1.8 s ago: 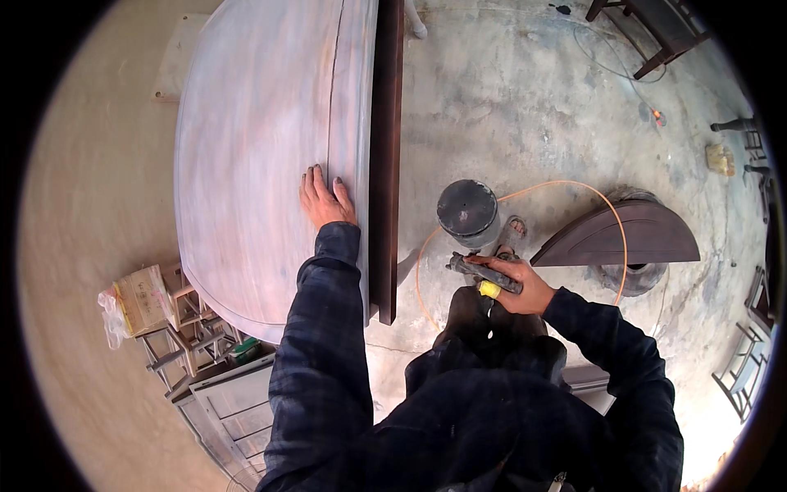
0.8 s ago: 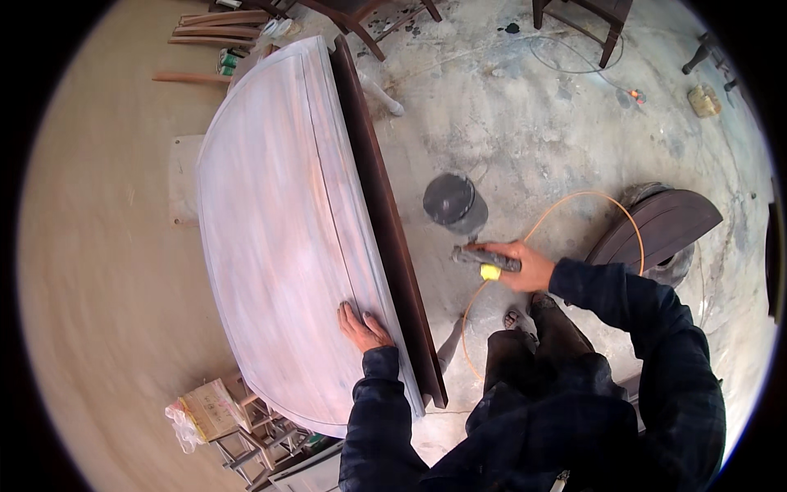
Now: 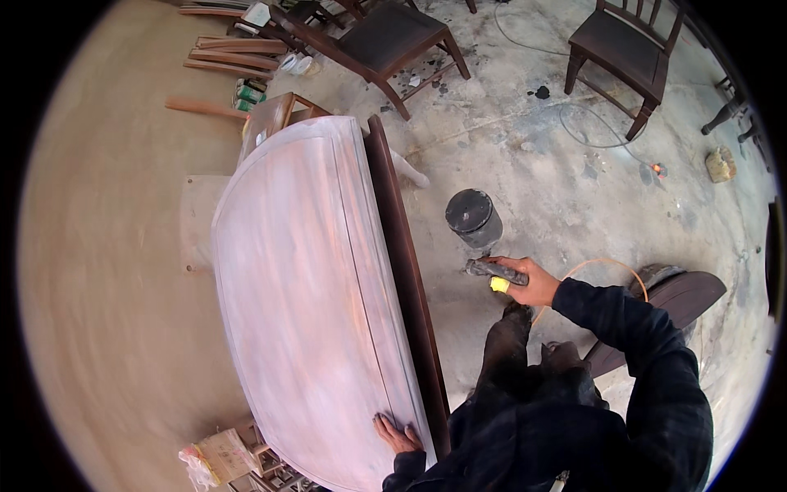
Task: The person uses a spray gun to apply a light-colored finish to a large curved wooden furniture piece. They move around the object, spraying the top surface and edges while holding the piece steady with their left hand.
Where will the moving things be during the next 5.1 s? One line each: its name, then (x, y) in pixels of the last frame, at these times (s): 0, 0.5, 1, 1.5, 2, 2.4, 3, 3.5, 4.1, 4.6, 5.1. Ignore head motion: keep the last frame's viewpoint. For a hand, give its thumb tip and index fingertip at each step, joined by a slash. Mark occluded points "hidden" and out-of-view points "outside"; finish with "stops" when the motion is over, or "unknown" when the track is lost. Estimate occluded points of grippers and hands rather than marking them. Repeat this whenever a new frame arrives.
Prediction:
gray spray gun with black cup and orange hose: (487, 256) (456, 131) (467, 126) (489, 96) (497, 114) (524, 135) (543, 143) (561, 152) (548, 126) (518, 120) (497, 137)
cigarette: (559, 482) (559, 482) (559, 482) (559, 482) (559, 482) (559, 482) (559, 482) (701, 294) (456, 260) (338, 314) (321, 360)
dark brown wooden table leaf: (409, 277) (409, 277) (409, 277) (451, 318) hidden hidden hidden hidden hidden hidden hidden
left hand: (406, 426)/(381, 415) (417, 373)/(392, 357) (469, 388)/(475, 356) (473, 353)/(458, 319) (468, 358)/(462, 334) (447, 384)/(429, 352) (360, 407)/(405, 310) unknown
right hand: (495, 285)/(483, 266) (463, 152)/(453, 136) (478, 147)/(459, 132) (482, 134)/(468, 123) (509, 140)/(500, 131) (530, 164)/(517, 148) (549, 180)/(531, 148) (574, 186)/(551, 164) (567, 155)/(542, 138) (534, 146)/(510, 120) (517, 154)/(490, 134)

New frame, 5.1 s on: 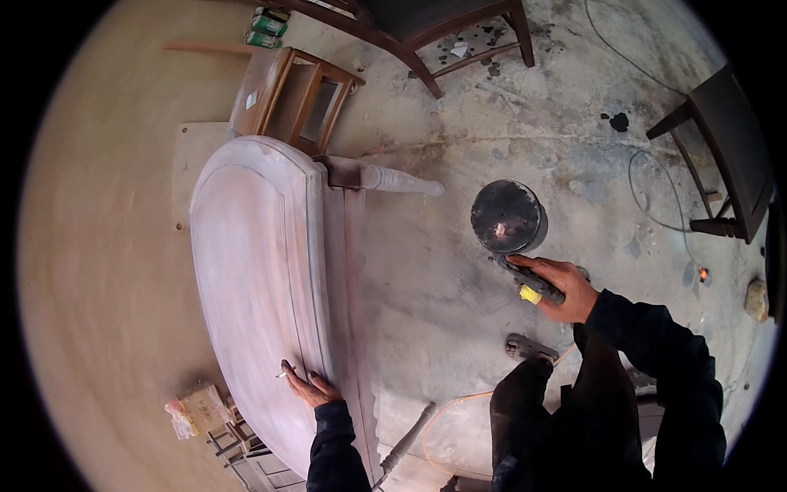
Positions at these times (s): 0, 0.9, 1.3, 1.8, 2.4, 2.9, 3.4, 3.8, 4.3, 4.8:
gray spray gun with black cup and orange hose: (519, 261) (426, 109) (419, 103) (403, 108) (402, 110) (421, 124) (446, 146) (463, 228) (443, 302) (452, 190)
cigarette: (284, 373) (266, 372) (262, 375) (265, 379) (266, 378) (268, 380) (268, 374) stops
left hand: (309, 373)/(283, 364) (284, 367)/(257, 362) (272, 366)/(254, 362) (273, 373)/(257, 367) (274, 376)/(257, 367) (285, 372)/(262, 367) (278, 363)/(259, 361) (279, 361)/(259, 359) unknown
right hand: (535, 295)/(510, 257) (446, 137)/(428, 128) (431, 129)/(410, 125) (413, 130)/(397, 130) (412, 130)/(404, 136) (433, 145)/(415, 142) (456, 172)/(427, 161) (469, 249)/(459, 245) (464, 318)/(428, 306) (463, 217)/(436, 199)

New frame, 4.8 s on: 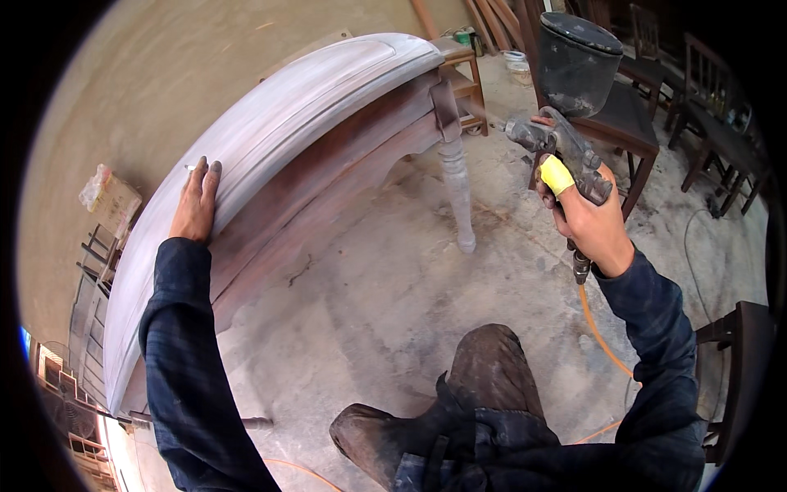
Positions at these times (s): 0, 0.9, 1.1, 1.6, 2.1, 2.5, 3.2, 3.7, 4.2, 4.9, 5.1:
gray spray gun with black cup and orange hose: (562, 135) (318, 354) (336, 335) (537, 195) (512, 219) (361, 345) (533, 217) (530, 226) (372, 357) (481, 271) (523, 236)
cigarette: (192, 167) (141, 231) (138, 235) (138, 237) (143, 229) (140, 230) (137, 238) (137, 233) (140, 228) (137, 232) (135, 239)
left hand: (217, 166)/(202, 159) (152, 225)/(148, 218) (152, 231)/(148, 223) (150, 236)/(148, 228) (156, 225)/(152, 217) (157, 222)/(151, 216) (149, 237)/(146, 226) (150, 235)/(146, 221) (157, 220)/(149, 213) (153, 230)/(148, 218) (146, 248)/(147, 230)
right hand: (550, 174)/(536, 138) (324, 402)/(300, 349) (343, 385)/(321, 328) (515, 232)/(510, 193) (499, 258)/(492, 256) (360, 397)/(349, 353) (514, 254)/(509, 211) (511, 261)/(509, 219) (370, 396)/(359, 358) (470, 311)/(467, 269) (506, 268)/(504, 229)

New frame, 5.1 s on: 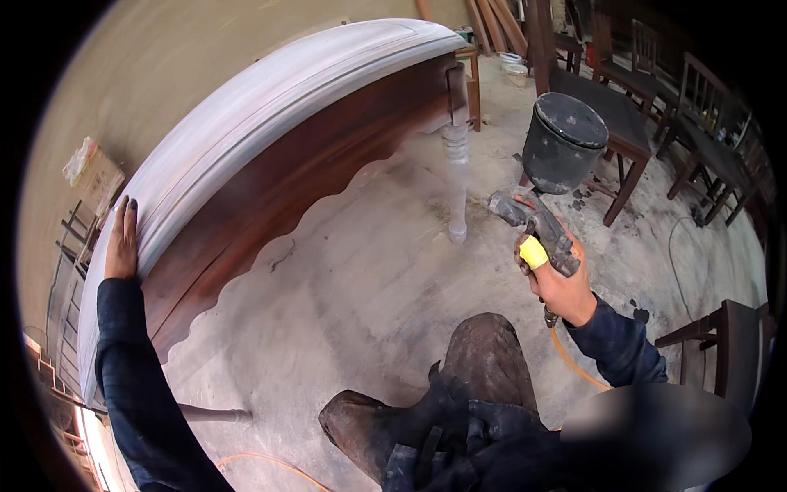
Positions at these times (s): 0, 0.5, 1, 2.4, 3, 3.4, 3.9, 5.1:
gray spray gun with black cup and orange hose: (539, 216) (547, 198) (592, 155) (587, 161) (609, 116) (603, 129) (604, 121) (576, 143)
left hand: (127, 220)/(129, 200) (118, 223)/(117, 204) (111, 225)/(113, 210) (112, 223)/(111, 214) (111, 223)/(112, 213) (111, 224)/(111, 216) (111, 223)/(111, 216) (122, 216)/(122, 209)
right hand: (523, 248)/(519, 209) (540, 220)/(529, 195) (579, 176)/(567, 155) (580, 178)/(569, 175) (601, 128)/(582, 115) (597, 141)/(579, 129) (594, 137)/(579, 124) (561, 172)/(545, 156)

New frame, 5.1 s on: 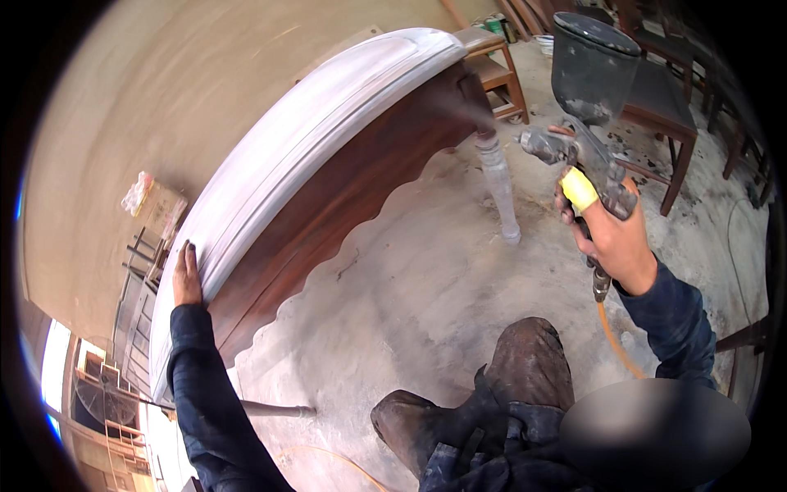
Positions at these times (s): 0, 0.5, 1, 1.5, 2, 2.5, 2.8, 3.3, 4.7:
gray spray gun with black cup and orange hose: (583, 148) (419, 294) (542, 211) (544, 209) (388, 339) (534, 226) (542, 200) (397, 350) (581, 209)
left hand: (190, 249)/(189, 241) (201, 236)/(196, 231) (201, 239)/(196, 233) (202, 236)/(197, 228) (206, 230)/(198, 225) (199, 240)/(193, 232) (199, 242)/(193, 233) (205, 230)/(198, 226) (194, 250)/(187, 239)
right hand: (568, 183)/(553, 167) (418, 344)/(394, 288) (524, 254)/(511, 207) (523, 247)/(515, 210) (391, 385)/(376, 335) (517, 267)/(511, 221) (528, 241)/(525, 198) (395, 390)/(384, 348) (563, 236)/(561, 202)

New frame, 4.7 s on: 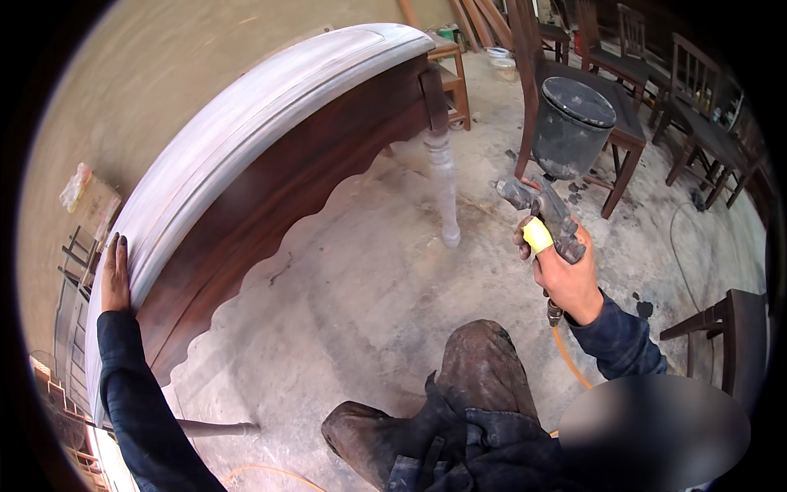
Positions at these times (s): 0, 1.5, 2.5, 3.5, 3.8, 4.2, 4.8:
gray spray gun with black cup and orange hose: (546, 202) (527, 191) (535, 190) (513, 215) (518, 219) (514, 259) (524, 240)
left hand: (123, 248)/(116, 235) (114, 246)/(115, 234) (112, 245)/(114, 234) (106, 251)/(108, 237) (98, 255)/(101, 241) stops
right hand: (528, 229)/(524, 196) (512, 216)/(508, 190) (521, 213)/(518, 189) (504, 233)/(501, 207) (507, 236)/(507, 212) (502, 275)/(501, 259) (511, 255)/(507, 245)

